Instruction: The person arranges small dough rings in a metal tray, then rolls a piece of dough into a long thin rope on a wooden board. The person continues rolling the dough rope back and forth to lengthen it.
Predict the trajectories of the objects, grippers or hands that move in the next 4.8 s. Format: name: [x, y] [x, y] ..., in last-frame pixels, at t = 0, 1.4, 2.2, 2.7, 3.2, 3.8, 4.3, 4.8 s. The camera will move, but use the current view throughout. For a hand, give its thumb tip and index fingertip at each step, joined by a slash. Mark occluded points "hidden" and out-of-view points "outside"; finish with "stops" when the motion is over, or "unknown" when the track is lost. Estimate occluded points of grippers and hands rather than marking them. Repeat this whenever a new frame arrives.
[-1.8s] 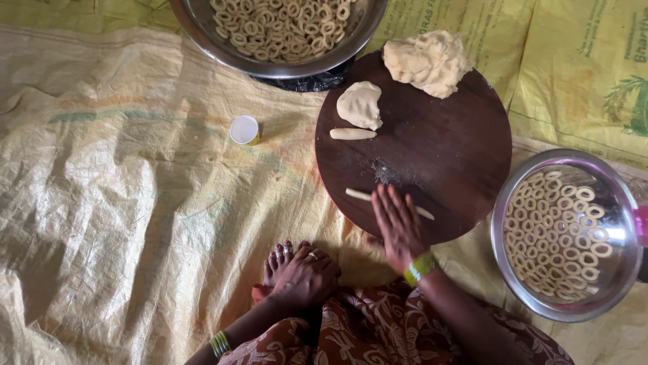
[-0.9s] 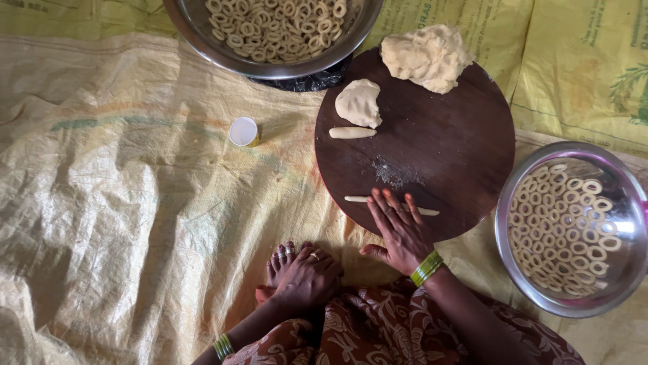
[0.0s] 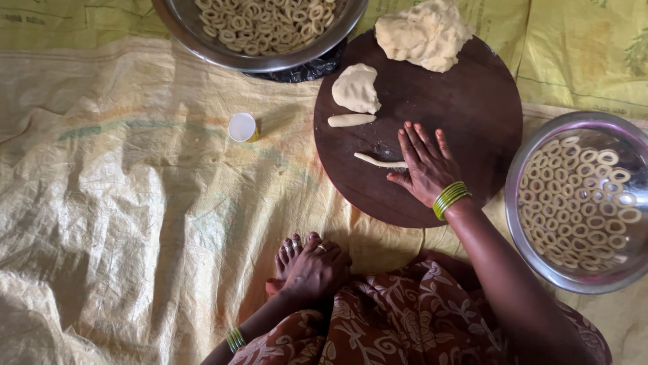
long thin dough rope: [395, 164] [392, 166] [396, 174] [394, 168] [401, 181] [393, 189] [394, 174] [396, 164]
right hand: [386, 179]/[401, 131] [374, 186]/[399, 140] [384, 205]/[403, 159] [388, 188]/[407, 145] [395, 224]/[414, 180] [396, 236]/[416, 192] [389, 200]/[420, 159] [397, 180]/[427, 140]

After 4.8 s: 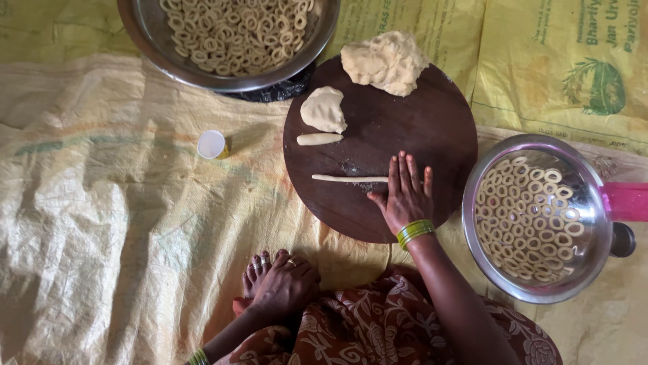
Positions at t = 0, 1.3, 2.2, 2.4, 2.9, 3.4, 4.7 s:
long thin dough rope: [367, 179] [366, 205] [365, 200] [367, 200] [366, 204] [360, 200] [362, 194]
left hand: [311, 288]/[312, 281] [316, 286]/[312, 279] [306, 278]/[309, 257] [314, 279]/[311, 269] [312, 283]/[313, 274] [305, 280]/[311, 270] [307, 283]/[306, 277]
right hand: [368, 194]/[394, 156] [406, 226]/[415, 211] [373, 235]/[388, 199] [370, 231]/[388, 193] [371, 240]/[399, 201] [370, 239]/[395, 201] [379, 226]/[403, 189]

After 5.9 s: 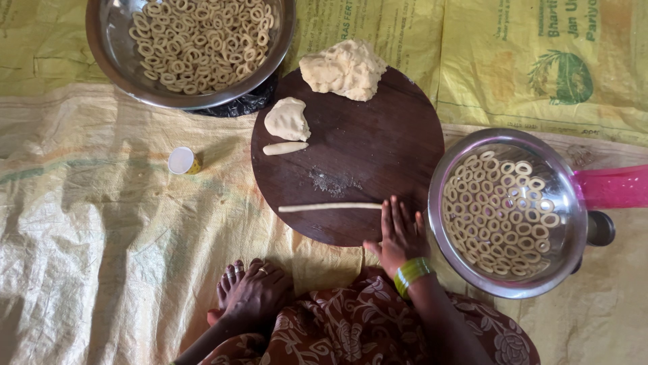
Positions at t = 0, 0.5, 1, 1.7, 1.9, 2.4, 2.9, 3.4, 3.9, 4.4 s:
long thin dough rope: [339, 206] [342, 212] [343, 213] [347, 212] [351, 202] [357, 199] [352, 198] [351, 201] [354, 200] [358, 206]
left hand: [290, 295]/[289, 291] [289, 295]/[289, 290] [290, 297]/[290, 289] [295, 294]/[293, 287] [296, 298]/[295, 286] [287, 295]/[291, 275] [289, 296]/[290, 287] [292, 296]/[295, 285] [296, 299]/[295, 288] [299, 298]/[301, 287]
right hand: [364, 240]/[388, 200] [363, 248]/[393, 213] [361, 248]/[396, 216] [370, 240]/[410, 211] [376, 220]/[415, 192] [331, 283]/[358, 235] [369, 248]/[413, 215] [372, 247]/[410, 215] [401, 223]/[413, 218] [407, 252]/[414, 250]

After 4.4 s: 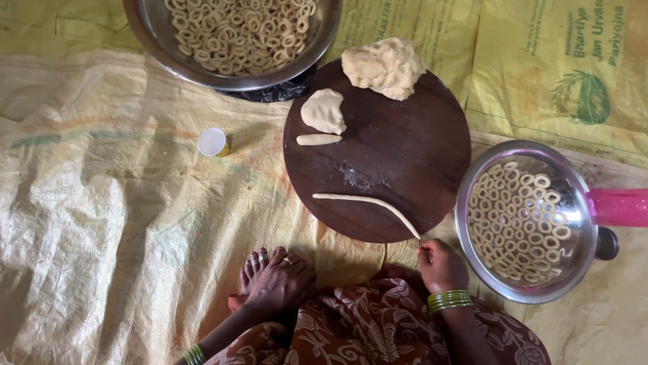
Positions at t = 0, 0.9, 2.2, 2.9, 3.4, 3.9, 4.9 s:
left hand: [309, 285]/[311, 275] [313, 289]/[318, 275] [299, 289]/[304, 276] [299, 292]/[303, 279] [302, 293]/[303, 281] [296, 290]/[302, 278] [276, 286]/[273, 286]
right hand: [418, 249]/[425, 247] [352, 134]/[352, 124] [388, 261]/[422, 227] [385, 244]/[418, 214] [387, 247]/[419, 216] [382, 253]/[415, 216] [372, 217]/[404, 185]

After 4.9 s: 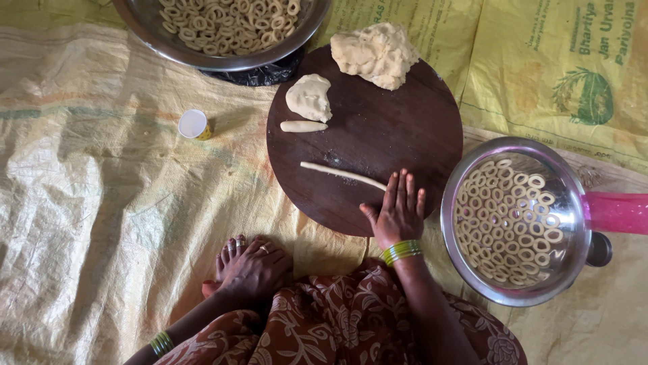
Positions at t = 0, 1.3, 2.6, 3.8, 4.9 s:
long thin dough rope: [356, 176] [357, 170] [380, 167] [384, 152] [387, 182]
left hand: [263, 267]/[261, 268] [291, 273]/[292, 263] [299, 276]/[306, 259] [298, 270]/[307, 257] [303, 276]/[308, 267]
right hand: [363, 203]/[397, 172] [363, 209]/[393, 173] [447, 151]/[452, 138] [377, 171]/[404, 136] [383, 214]/[406, 180]

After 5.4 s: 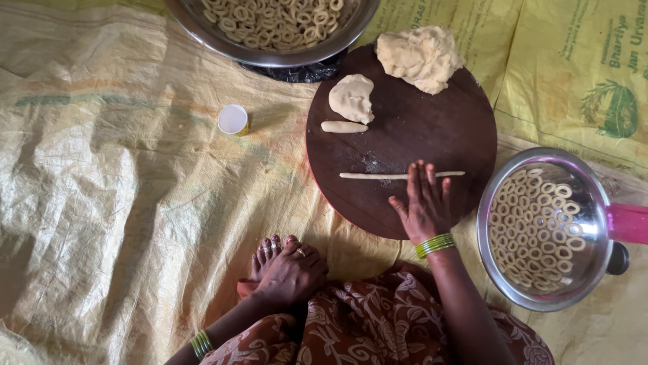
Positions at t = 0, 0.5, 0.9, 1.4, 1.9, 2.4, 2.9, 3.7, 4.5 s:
long thin dough rope: [402, 176] [400, 184] [403, 201] [400, 189] [399, 177] [396, 190] [399, 203] [395, 182] [391, 185]
left hand: [318, 276]/[320, 266] [308, 280]/[318, 274] [317, 279]/[319, 270] [315, 277]/[316, 269] [315, 274]/[321, 264] [312, 272]/[317, 269] [311, 279]/[309, 276] [310, 280]/[320, 270] [311, 283]/[314, 272]
right hand: [390, 201]/[415, 167] [381, 205]/[407, 168] [385, 240]/[409, 203] [372, 224]/[397, 186] [362, 206]/[387, 167] [352, 211]/[374, 171] [350, 238]/[371, 197] [332, 209]/[352, 167] [324, 240]/[342, 195]

